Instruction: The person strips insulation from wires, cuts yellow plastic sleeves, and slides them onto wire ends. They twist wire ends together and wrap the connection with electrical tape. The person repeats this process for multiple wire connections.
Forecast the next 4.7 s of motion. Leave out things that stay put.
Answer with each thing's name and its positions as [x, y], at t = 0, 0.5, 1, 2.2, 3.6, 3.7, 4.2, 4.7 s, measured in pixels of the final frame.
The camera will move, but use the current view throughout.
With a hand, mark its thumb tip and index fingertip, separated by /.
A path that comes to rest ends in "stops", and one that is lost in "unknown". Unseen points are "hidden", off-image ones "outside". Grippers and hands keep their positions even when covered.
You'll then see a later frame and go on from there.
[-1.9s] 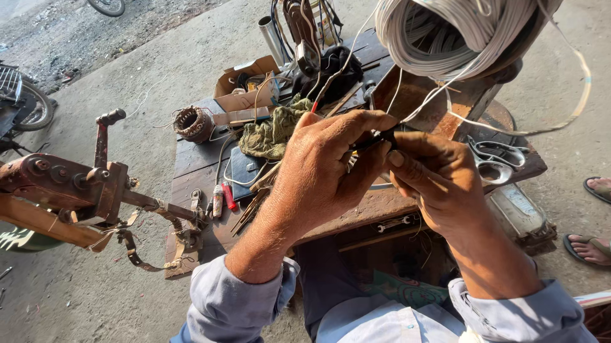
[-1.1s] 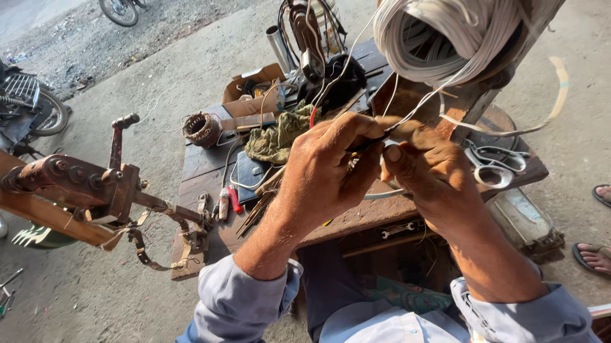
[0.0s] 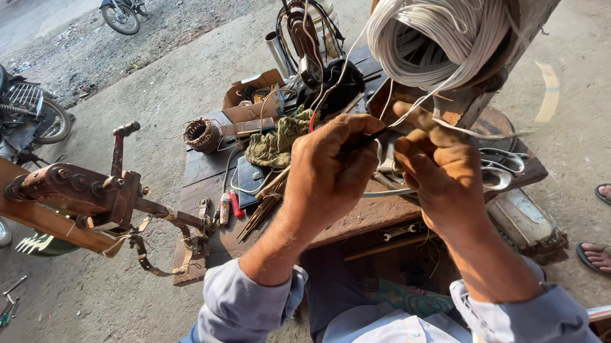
white wire spliced to a multicolored cable: [376, 134] [373, 132] [378, 125] [389, 137] [398, 132] [398, 133] [406, 126] [407, 132]
strip of black rubber tape: [391, 139] [397, 141] [387, 117] [400, 140] [410, 133] [414, 139] [406, 117] [417, 136]
left hand: [369, 149]/[373, 127] [372, 140]/[368, 131] [378, 144]/[375, 120] [384, 146]/[385, 136] [401, 145]/[408, 133] [400, 147]/[403, 132] [401, 151]/[403, 130] [409, 142]/[406, 126]
right hand: [402, 145]/[397, 112] [424, 152]/[408, 158] [418, 122]/[401, 125] [406, 155]/[394, 133] [415, 145]/[407, 151] [417, 154]/[412, 164] [407, 93]/[406, 94] [437, 188]/[437, 140]

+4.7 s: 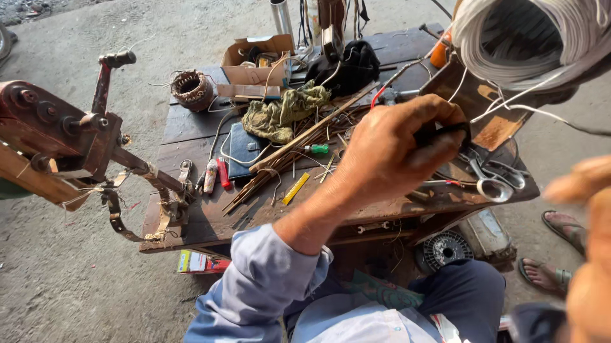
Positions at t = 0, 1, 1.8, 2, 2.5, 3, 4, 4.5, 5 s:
white wire spliced to a multicolored cable: [453, 129] [444, 116] [443, 131] [441, 135] [440, 133] [445, 140] [439, 146] [441, 144] [439, 140]
strip of black rubber tape: [464, 134] [446, 118] [443, 131] [441, 135] [443, 138] [445, 140] [439, 146] [441, 144] [439, 140]
left hand: [454, 140]/[454, 122] [435, 111]/[436, 103] [440, 155]/[452, 145] [456, 169]/[478, 160] [436, 123]/[437, 93] [438, 165]/[452, 151] [429, 162]/[437, 116] [429, 167]/[452, 157] [427, 156]/[430, 146]
right hand: [508, 193]/[527, 142] [468, 136]/[459, 104] [476, 141]/[465, 120] [472, 136]/[467, 115] [472, 153]/[461, 127] [476, 149]/[459, 132] [459, 164]/[458, 136] [468, 151]/[462, 137] [456, 156]/[453, 135]

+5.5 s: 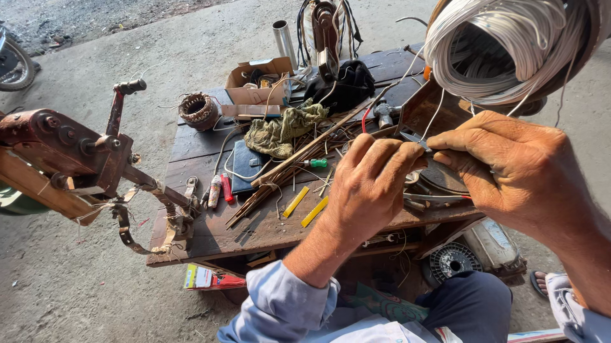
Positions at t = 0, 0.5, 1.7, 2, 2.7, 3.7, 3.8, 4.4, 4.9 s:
roll of black electrical tape: [411, 177] [406, 177] [424, 218] [413, 228] [406, 171] [409, 191] [409, 194] [419, 135] [406, 156]
white wire spliced to a multicolored cable: [427, 148] [426, 150] [426, 150] [426, 150] [419, 154] [427, 160] [426, 161] [436, 159] [421, 156]
strip of black rubber tape: [425, 151] [426, 150] [426, 150] [426, 150] [427, 151] [434, 157] [435, 157] [446, 153] [428, 153]
left hand: [412, 167]/[419, 147] [420, 176]/[410, 109] [409, 215]/[410, 203] [397, 205]/[394, 211] [387, 163]/[397, 140] [399, 170]/[407, 160] [396, 173]/[410, 161] [396, 186]/[399, 168] [402, 172]/[394, 166]
right hand: [444, 158]/[436, 139] [488, 180]/[494, 154] [423, 240]/[429, 221] [422, 252]/[424, 226] [408, 196]/[408, 181] [413, 218]/[409, 198] [418, 227]/[412, 204] [406, 153]/[437, 150] [424, 169]/[410, 135]

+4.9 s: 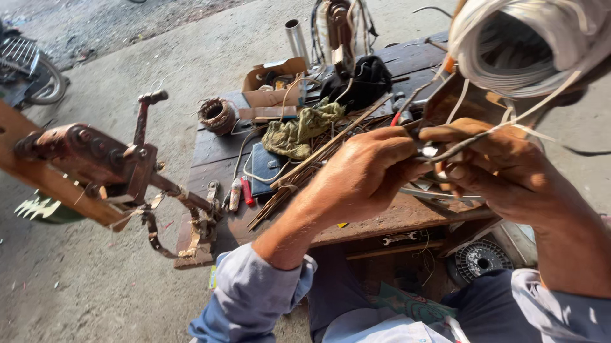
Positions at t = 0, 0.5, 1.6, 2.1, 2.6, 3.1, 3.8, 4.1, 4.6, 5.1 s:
roll of black electrical tape: [432, 152] [443, 186] [421, 160] [425, 164] [429, 164] [428, 182] [419, 145] [431, 168] [451, 176] [435, 159]
white wire spliced to a multicolored cable: [449, 152] [439, 152] [401, 137] [433, 143] [429, 145] [432, 146] [424, 154] [423, 146] [438, 149] [436, 155]
strip of black rubber tape: [456, 149] [445, 149] hidden [436, 141] [435, 142] [436, 144] [428, 145] [425, 145] [446, 148] hidden
left hand: [428, 170]/[419, 164] [421, 167]/[415, 161] [382, 162]/[384, 159] [403, 171]/[409, 160] [412, 164]/[417, 150] [402, 157]/[409, 145] [415, 180]/[424, 161] [413, 163]/[409, 160] [423, 158]/[431, 139] [421, 173]/[432, 153]
right hand: [451, 166]/[435, 131] [446, 171]/[433, 171] [417, 166]/[404, 149] [446, 184]/[432, 153] [445, 146]/[414, 132] [435, 171]/[424, 161] [435, 124]/[435, 111] [442, 149]/[417, 133] [486, 167]/[466, 175] [435, 120]/[418, 124]

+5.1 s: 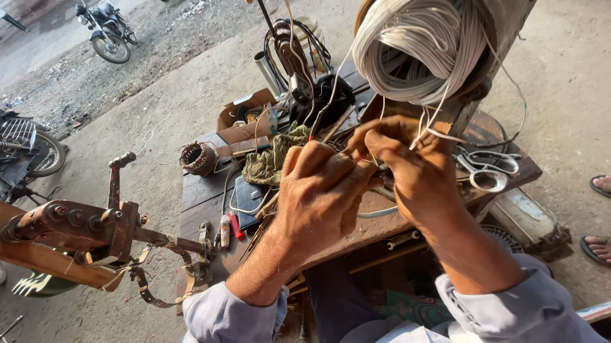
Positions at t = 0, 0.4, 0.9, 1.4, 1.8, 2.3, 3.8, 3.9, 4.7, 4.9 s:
roll of black electrical tape: [382, 170] [389, 181] [379, 152] [390, 177] [404, 181] [386, 165] [403, 170] [404, 169] [400, 158] [402, 162]
white wire spliced to a multicolored cable: [387, 164] [390, 156] [389, 164] [388, 157] [389, 152] [383, 155] [382, 148] [380, 149] [389, 147] [382, 145]
left hand: [369, 187]/[373, 166] [367, 172]/[368, 164] [366, 189]/[377, 171] [375, 177]/[375, 163] [372, 168]/[372, 146] [371, 168]/[369, 156] [365, 155]/[370, 140] [362, 159]/[365, 137] [381, 160]/[382, 150] [372, 158]/[371, 150]
right hand: [371, 134]/[360, 139] [395, 163]/[384, 166] [400, 169]/[399, 149] [401, 164]/[389, 151] [433, 170]/[405, 161] [375, 148]/[365, 149] [422, 146]/[398, 149] [425, 143]/[408, 141] [422, 117]/[382, 133] [430, 151]/[394, 149]

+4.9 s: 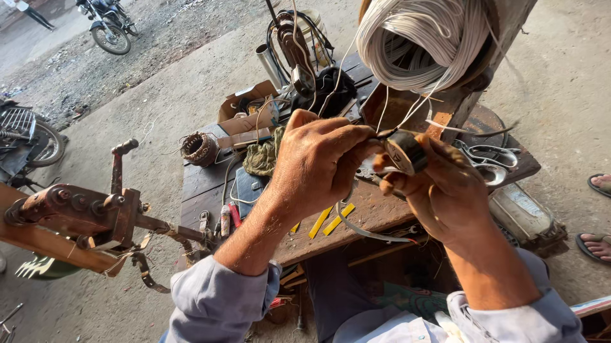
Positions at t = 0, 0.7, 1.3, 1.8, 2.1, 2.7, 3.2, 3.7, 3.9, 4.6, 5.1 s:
roll of black electrical tape: [404, 152] [372, 112] [394, 123] [409, 158] [405, 178] [382, 123] [390, 170] [364, 162] [379, 134] [355, 189] hidden
white wire spliced to a multicolored cable: [384, 134] [385, 132] [391, 139] [381, 150] [373, 160] [384, 154] [364, 160] [375, 156] [373, 171] [370, 169] [382, 175]
left hand: [374, 148]/[373, 140] [371, 149]/[370, 131] [393, 158]/[381, 119] [395, 152]/[400, 128] [388, 173]/[391, 154] [374, 164]/[366, 113] [386, 166]/[389, 146] [341, 160]/[376, 173] [398, 190]/[350, 126] [349, 186]/[370, 192] [383, 184]/[384, 140]
right hand: [432, 142]/[396, 140] [390, 117]/[396, 107] [427, 126]/[433, 119] [417, 136]/[410, 129] [430, 138]/[408, 137] [409, 136]/[425, 133] [404, 165]/[393, 143] [390, 175]/[395, 147] [381, 163]/[401, 156] [386, 181]/[384, 167] [383, 159]/[406, 157]

